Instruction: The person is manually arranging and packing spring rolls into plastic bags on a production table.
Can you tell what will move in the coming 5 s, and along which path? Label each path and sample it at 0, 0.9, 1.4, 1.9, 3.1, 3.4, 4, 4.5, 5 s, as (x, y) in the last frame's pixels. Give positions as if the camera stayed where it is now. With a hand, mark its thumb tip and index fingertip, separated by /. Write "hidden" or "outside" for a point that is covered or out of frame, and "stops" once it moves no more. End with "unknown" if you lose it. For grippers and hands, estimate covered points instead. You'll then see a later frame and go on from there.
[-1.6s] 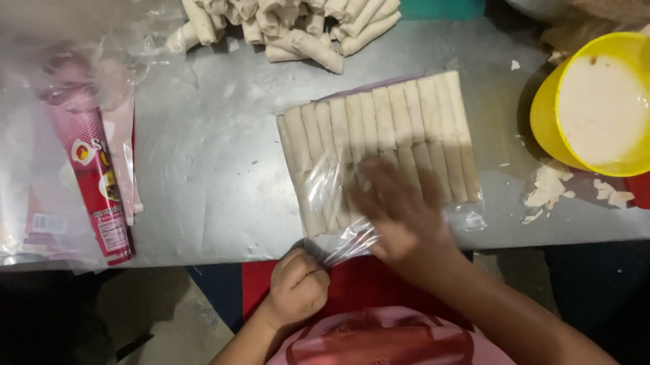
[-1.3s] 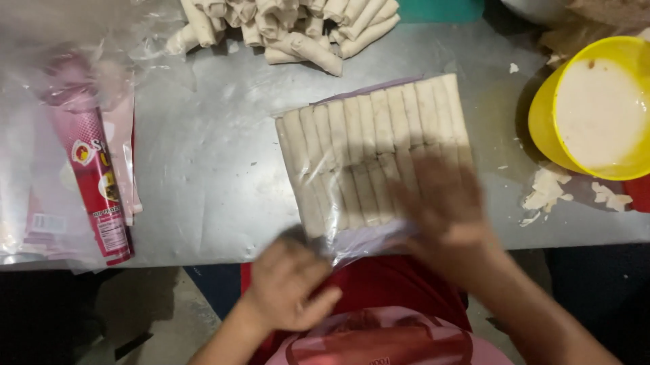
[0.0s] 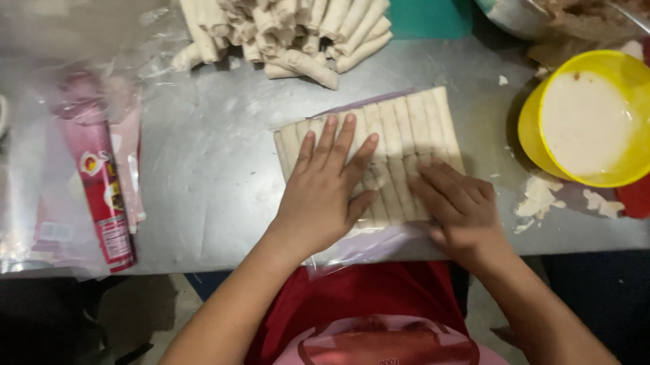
clear bag of spring rolls: (371, 167) (253, 201) (168, 177) (154, 167) stops
green plastic sheet: (431, 18) (431, 18) (431, 18) outside (372, 183) (370, 182) (379, 184) stops
spring roll: (310, 68) (310, 68) (310, 68) (310, 68) (307, 67) (331, 131) (329, 148) stops
small bunch of spring rolls: (363, 35) (363, 35) (363, 35) (363, 35) (363, 35) (363, 35) (346, 20) (376, 75) (376, 75)
spring roll: hidden hidden hidden hidden hidden hidden hidden (368, 169) (343, 164)
left hand: (377, 191)/(377, 138) (269, 273)/(229, 219) (259, 232)/(196, 178) (215, 188)/(154, 134) (331, 163)/(323, 144) (329, 171)/(292, 113) (318, 158)/(323, 138) (316, 160)/(330, 137) (332, 174)/(330, 134)
right hand: (417, 220)/(414, 184) (318, 229)/(285, 188) (280, 170)/(253, 149) outside (332, 101)/(337, 78) (348, 135)/(346, 116) (354, 4)/outside (392, 171)/(395, 161) (368, 153)/(369, 153)

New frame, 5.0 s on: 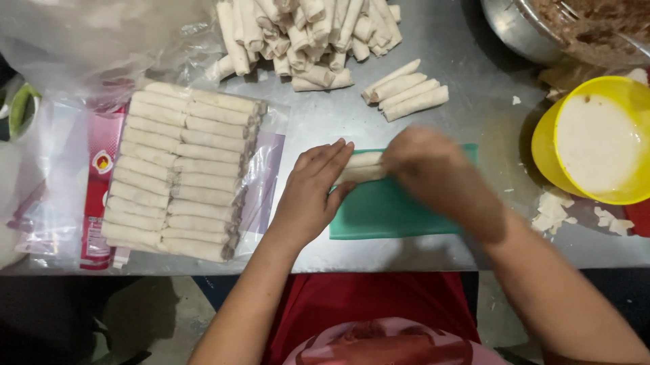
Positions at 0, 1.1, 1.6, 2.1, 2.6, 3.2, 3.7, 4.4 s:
green plastic sheet: (404, 193) (414, 197) (414, 198) (419, 196) (417, 199) (418, 195) (421, 189) (416, 189)
spring roll: (360, 159) (371, 160) (372, 162) (371, 161) (377, 165) (377, 161) (378, 158) (371, 161)
spring roll: (416, 103) (384, 199) (371, 195) (374, 194) (373, 196) (376, 192) stops
spring roll: (408, 94) (408, 94) (408, 94) (400, 154) (376, 211) (377, 202) stops
spring roll: (392, 78) (392, 78) (392, 78) (392, 78) (399, 81) (391, 217) (374, 216) hidden
spring roll: (399, 86) (399, 86) (399, 86) (399, 86) (399, 86) (399, 86) (399, 86) (397, 209)
left hand: (353, 183)/(353, 145) (378, 217)/(361, 149) (374, 209)/(362, 153) (375, 218)/(372, 157) (379, 228)/(372, 159) (360, 219)/(371, 159) (366, 229)/(370, 158) (376, 215)/(357, 149)
right hand: (387, 163)/(388, 164) (411, 197)/(410, 189) (400, 166)/(397, 165) (429, 162)/(415, 147) (399, 120)/(408, 106) (411, 234)/(414, 222) (398, 223)/(392, 224) (427, 198)/(433, 192)

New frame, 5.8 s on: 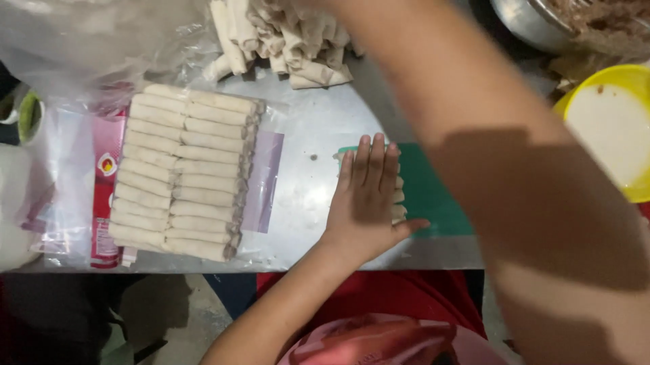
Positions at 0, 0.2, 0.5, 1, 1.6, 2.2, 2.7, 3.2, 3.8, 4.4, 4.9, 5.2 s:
green plastic sheet: (411, 191) (401, 197) (391, 202) (388, 213) (391, 213) (389, 213) (389, 212) (374, 209) (376, 210) (375, 210) (376, 210) (375, 205)
large bunch of spring rolls: hidden hidden (393, 82) (412, 87) stops
spring roll: hidden hidden hidden (419, 136) (406, 180) (407, 177) (405, 176) (392, 172) (389, 174) (391, 173) (392, 170) (394, 164)
spring roll: hidden hidden hidden hidden hidden (405, 198) (403, 190) (392, 186) (390, 188) (389, 188) (392, 185) (395, 178)
spring roll: hidden hidden hidden hidden (450, 118) (450, 118) (434, 120) (381, 202) (390, 201) (388, 201) (390, 199) (394, 192)
spring roll: hidden hidden hidden (411, 124) (411, 124) (411, 124) (411, 124) (411, 124) (437, 180) (392, 215) (393, 212) (396, 204)
spring roll: hidden hidden hidden hidden hidden hidden hidden (394, 97) (394, 97) (394, 97) (422, 142) (405, 225)
spring roll: hidden hidden hidden hidden hidden hidden hidden hidden hidden (406, 97) (412, 130) (416, 131)
left hand: (428, 222)/(390, 146) (411, 232)/(376, 158) (399, 237)/(366, 162) (394, 241)/(364, 169) (392, 232)/(375, 167) (389, 182)/(393, 174) (388, 196)/(389, 168) (383, 208)/(379, 168) (386, 211)/(380, 167) (386, 231)/(382, 165) (382, 221)/(382, 170) (384, 212)/(384, 163)

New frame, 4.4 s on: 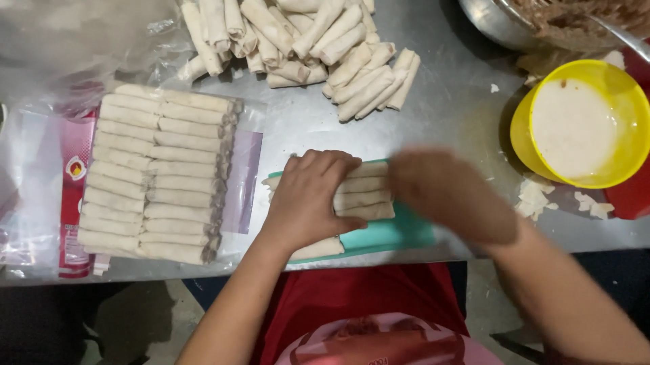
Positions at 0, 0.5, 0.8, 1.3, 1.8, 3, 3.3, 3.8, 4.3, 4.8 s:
green plastic sheet: (352, 209) (353, 209) (352, 204) (357, 203) (354, 202) (373, 198) (399, 192) stops
spring roll: (316, 248) (316, 248) (316, 248) (316, 248) (316, 248) (343, 234) (367, 233) (360, 233) stops
spring roll: (364, 170) (365, 168) (367, 161) (369, 165) (372, 161) (393, 154) (393, 154) (393, 154) hidden hidden
spring roll: (362, 185) (365, 182) (367, 175) (370, 179) (373, 176) (398, 164) stops
spring roll: (363, 199) (364, 196) (368, 189) (370, 192) (373, 190) (400, 178) stops
spring roll: (365, 212) (365, 209) (368, 200) (370, 206) (373, 202) (404, 191) stops
spring roll: (366, 96) (396, 141) (382, 223) (374, 219) (378, 216) (406, 205) stops
spring roll: (379, 96) (386, 129) (390, 130) (389, 134) (392, 235) (409, 218) stops
spring roll: hidden (395, 79) (395, 79) (395, 79) (395, 79) (403, 97) (370, 162) (348, 168) stops
spring roll: hidden (365, 85) (365, 85) (365, 85) (365, 85) (365, 85) (365, 85) (361, 86) (351, 192) (352, 183)
left hand: (364, 229)/(359, 164) (360, 219)/(358, 169) (362, 211)/(360, 162) (374, 234)/(360, 162) (376, 223)/(360, 161) (363, 242)/(337, 157) (379, 227)/(326, 141) (328, 182)/(339, 160) (344, 203)/(341, 156) (342, 192)/(341, 161)
right hand: (397, 184)/(394, 180) (401, 157)/(411, 154) (404, 238)/(404, 220) (406, 141)/(405, 120) (424, 243)/(409, 236) (409, 98)/(421, 84) (396, 162)/(389, 162) (372, 105)/(374, 102) (379, 184)/(379, 174) (395, 133)/(372, 123)

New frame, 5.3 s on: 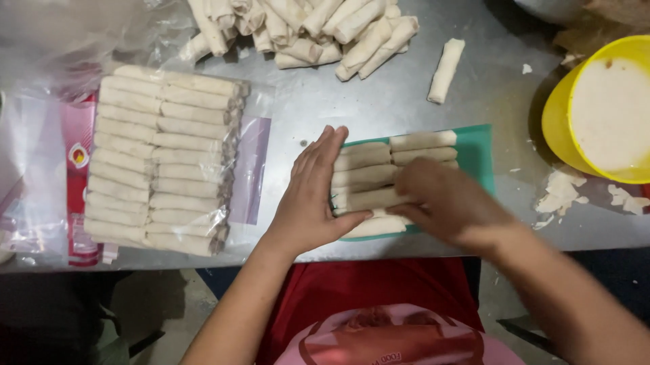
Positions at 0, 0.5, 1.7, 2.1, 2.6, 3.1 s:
spring roll: (368, 200) (365, 191) stops
spring roll: (445, 71) (453, 73) (367, 217) (362, 206) (374, 200) (369, 205)
spring roll: (388, 47) (388, 47) (378, 58) (383, 183) (364, 218) (365, 214)
left hand: (372, 211)/(342, 133) (367, 198)/(356, 145) (372, 214)/(356, 145) (377, 217)/(356, 144) (379, 235)/(355, 148) (374, 222)/(359, 151)
right hand: (395, 203)/(395, 191) (455, 108)/(434, 68) (389, 55)/(372, 37) (403, 202)/(406, 184) (392, 220)/(395, 218) (402, 113)/(405, 113)

